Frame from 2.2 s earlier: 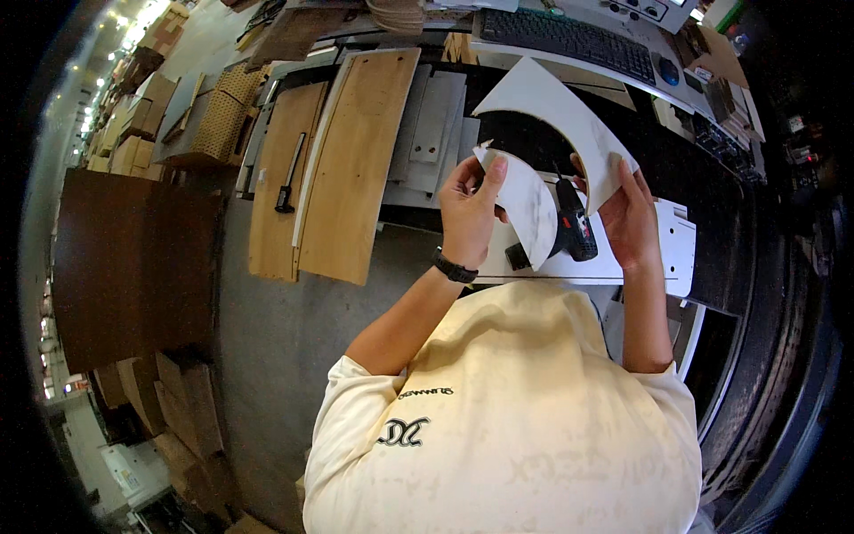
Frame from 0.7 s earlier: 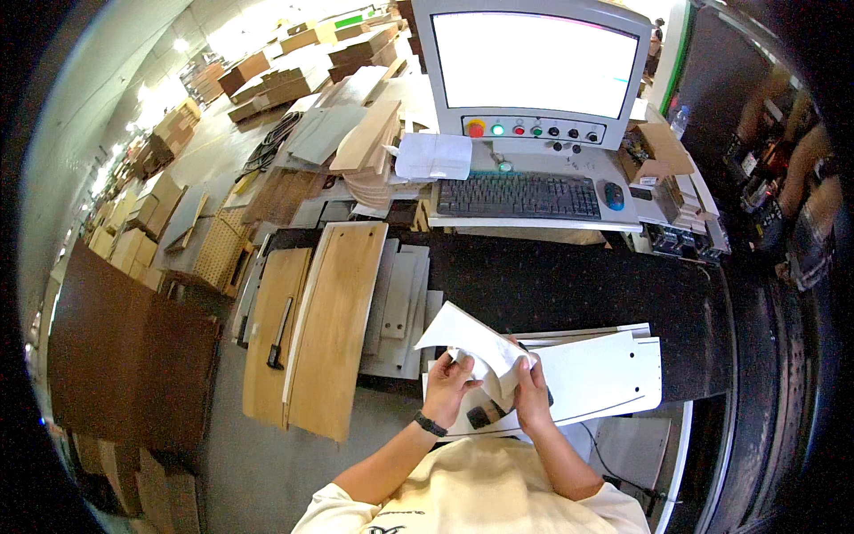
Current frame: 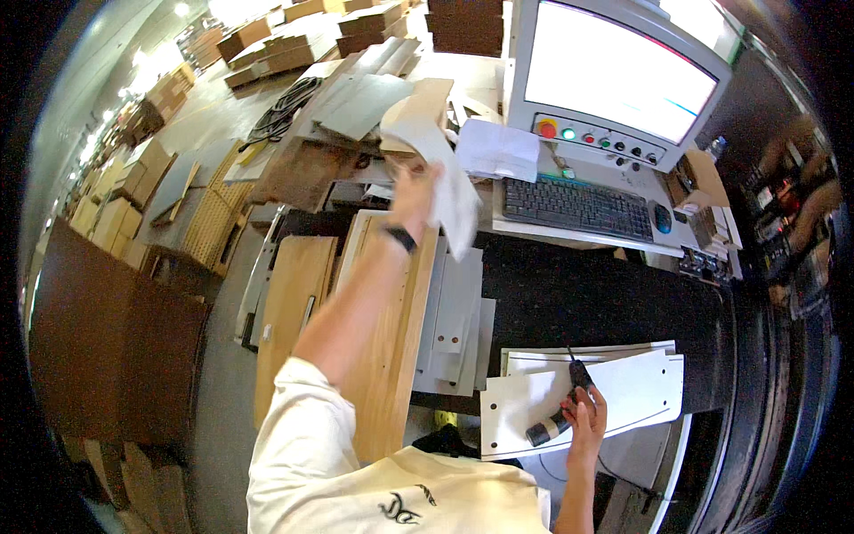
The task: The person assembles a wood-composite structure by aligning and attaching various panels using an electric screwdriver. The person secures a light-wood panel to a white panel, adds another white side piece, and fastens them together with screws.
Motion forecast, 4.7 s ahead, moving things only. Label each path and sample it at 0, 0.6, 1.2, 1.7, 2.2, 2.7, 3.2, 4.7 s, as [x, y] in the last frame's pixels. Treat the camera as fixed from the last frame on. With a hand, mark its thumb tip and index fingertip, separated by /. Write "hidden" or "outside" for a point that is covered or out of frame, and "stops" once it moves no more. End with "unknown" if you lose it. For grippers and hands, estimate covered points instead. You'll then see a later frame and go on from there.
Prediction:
white board offcut with concave curve: [444, 167] [370, 104] hidden hidden hidden hidden hidden hidden
black and red cordless drill: [574, 394] [574, 394] [574, 394] [581, 403] [592, 392] [589, 410] [660, 440] [696, 432]
light-wood grooved panel: [390, 340] [390, 340] [390, 340] [390, 340] [390, 340] [375, 367] [479, 416] [604, 386]
left hand: [440, 166]/[434, 164] [377, 107]/[372, 111] [486, 322]/[488, 293] [443, 480]/[438, 473] [355, 450]/[367, 440] [368, 461]/[364, 449] [422, 519]/[417, 509] [681, 189]/[679, 185]
right hand: [582, 406]/[592, 388] [592, 443]/[602, 431] [547, 416]/[582, 394] [568, 418]/[584, 387] [582, 406]/[619, 390] [584, 428]/[594, 417] [655, 445]/[639, 432] [671, 459]/[666, 451]

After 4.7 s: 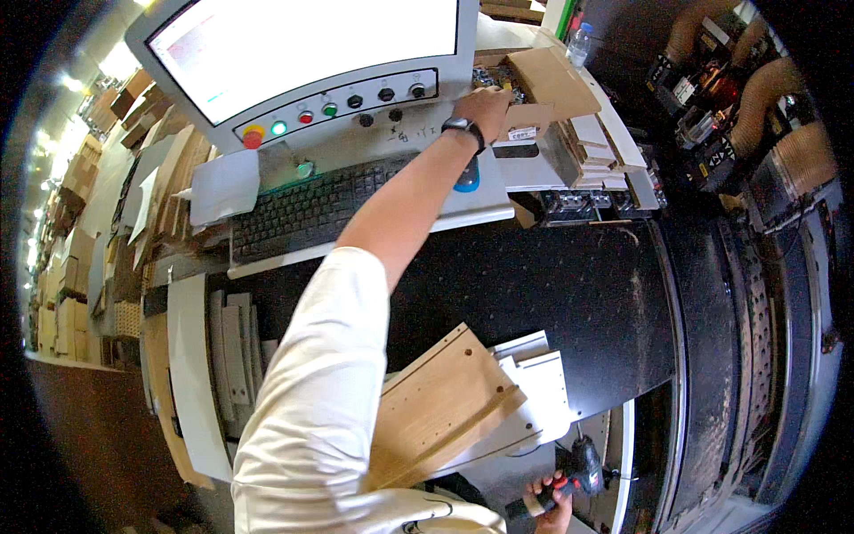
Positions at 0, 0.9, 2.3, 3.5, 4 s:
black and red cordless drill: [576, 475] [570, 460] [568, 467] [557, 467] [499, 475]
small metal connector screw: hidden hidden hidden [375, 380] [344, 410]
left hand: [503, 109]/[502, 106] [508, 91]/[511, 89] [514, 88]/[509, 83] [370, 409]/[368, 401] [323, 431]/[328, 419]
right hand: [557, 494]/[555, 478] [545, 482]/[548, 470] [544, 487]/[544, 477] [535, 489]/[538, 469] [480, 494]/[486, 475]

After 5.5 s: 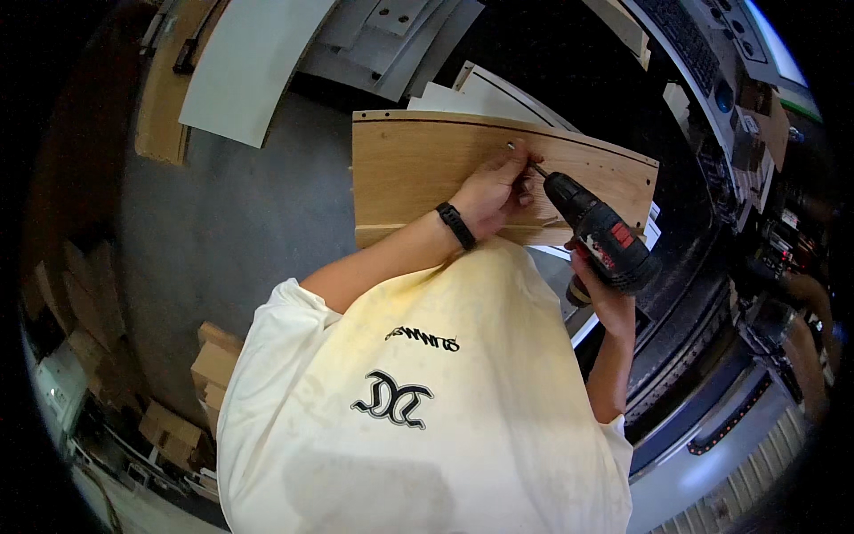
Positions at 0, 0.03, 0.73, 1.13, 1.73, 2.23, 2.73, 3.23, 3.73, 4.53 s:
black and red cordless drill: [603, 238] [601, 236] [614, 199] [610, 187] [608, 178] [610, 176] [679, 275] [659, 289] [656, 274] [630, 280]
small metal connector screw: [521, 197] [521, 197] [521, 197] [521, 197] [521, 197] [521, 197] [527, 183] [565, 202] [554, 191] [534, 198]
left hand: [520, 143]/[539, 163] [523, 144]/[542, 165] [522, 144]/[542, 158] [535, 176]/[550, 184] [549, 224]/[560, 211] [548, 222]/[555, 208] [549, 225]/[552, 214] [568, 214]/[569, 207] [554, 200]/[555, 199] [534, 199]/[539, 216]
right hand: [571, 258]/[578, 241] [571, 257]/[580, 240] [588, 233]/[604, 205] [588, 228]/[598, 196] [591, 221]/[596, 194] [598, 221]/[609, 194] [651, 293]/[655, 277] [633, 313]/[634, 290] [629, 302]/[629, 281] [599, 309]/[604, 290]

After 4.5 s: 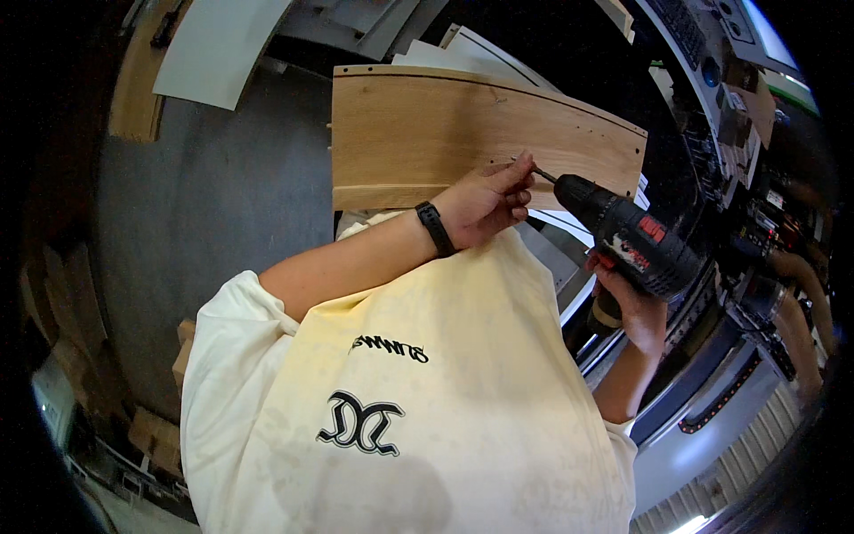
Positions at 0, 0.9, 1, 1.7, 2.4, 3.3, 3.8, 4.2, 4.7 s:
black and red cordless drill: [630, 240] [586, 223] [586, 223] [583, 217] [581, 214] [620, 222] [486, 150] outside outside
small metal connector screw: [523, 163] [504, 172] [504, 172] [499, 167] [499, 167] hidden hidden hidden [493, 158]
left hand: [526, 157]/[531, 175] [508, 168]/[528, 178] [508, 167]/[529, 178] [360, 122]/[340, 115] [364, 130]/[363, 132] [400, 148]/[370, 105] [517, 233]/[437, 114] [303, 29]/outside outside
right hand: [599, 271]/[602, 251] [561, 256]/[572, 226] [564, 256]/[575, 226] [560, 254]/[577, 227] [561, 250]/[574, 222] [589, 237]/[600, 218] [455, 197]/[473, 138] [474, 179]/[509, 131] [513, 246]/[548, 251]

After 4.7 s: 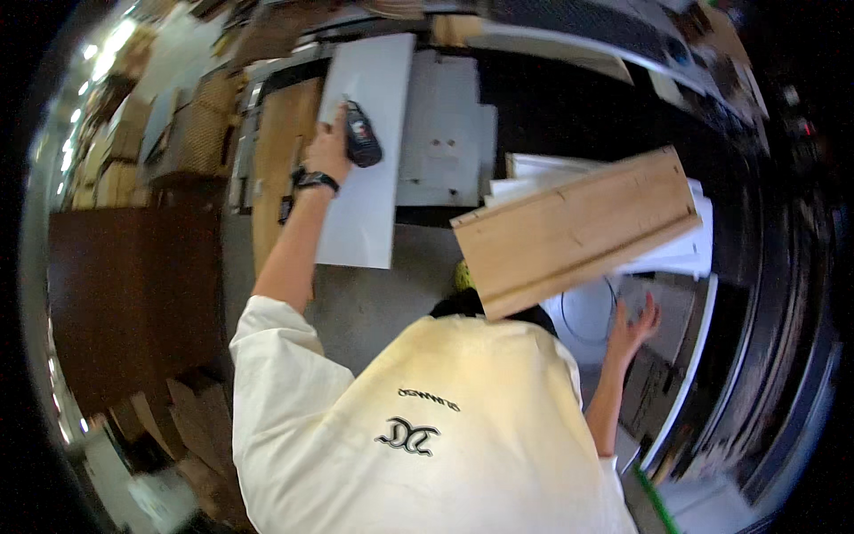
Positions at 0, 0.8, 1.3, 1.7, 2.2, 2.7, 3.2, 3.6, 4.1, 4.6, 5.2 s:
light-wood grooved panel: [576, 230] [584, 221] [594, 231] [604, 233] [661, 271] [675, 280] [639, 233] [644, 263] stops
white grooved panel with holes: [654, 250] [654, 250] [654, 250] [654, 250] [593, 219] [635, 252] [792, 359] [712, 190] [631, 103] [744, 213] [734, 212]
left hand: [339, 154]/[343, 105] [482, 267]/[466, 258] [511, 296]/[489, 287] [474, 284]/[464, 284] [497, 232]/[482, 225] [382, 248]/[348, 216] [213, 324]/[158, 280] unknown
right hand: [621, 302]/[648, 292] [617, 259]/[663, 256] [610, 279]/[607, 278] [615, 278]/[603, 273] [679, 308]/[665, 305] [689, 318]/[675, 316] [650, 272]/[636, 267] [675, 256]/[698, 255] [690, 248]/[695, 215] [778, 279]/[775, 267] [767, 265]/[762, 257]

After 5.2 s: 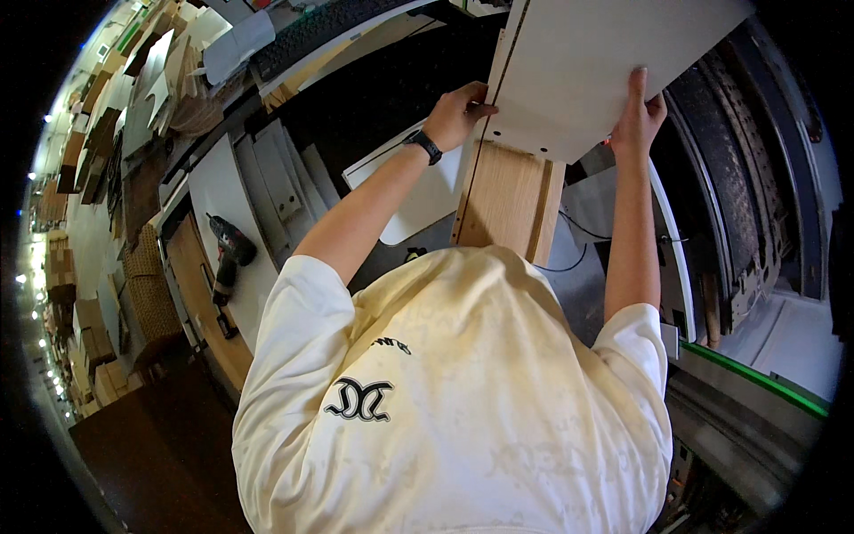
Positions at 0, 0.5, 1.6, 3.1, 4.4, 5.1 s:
white grooved panel with holes: [594, 60] [585, 65] [599, 78] [604, 71] [629, 55] [648, 60]
left hand: [493, 108]/[491, 96] [491, 108]/[488, 94] [475, 150]/[468, 130] [479, 161]/[471, 141] [405, 220]/[396, 201] [393, 280]/[393, 281]
right hand: [634, 71]/[628, 70] [626, 68]/[620, 67] [617, 98]/[618, 102] [628, 106]/[633, 105] [661, 94]/[672, 78] [663, 108]/[671, 91]

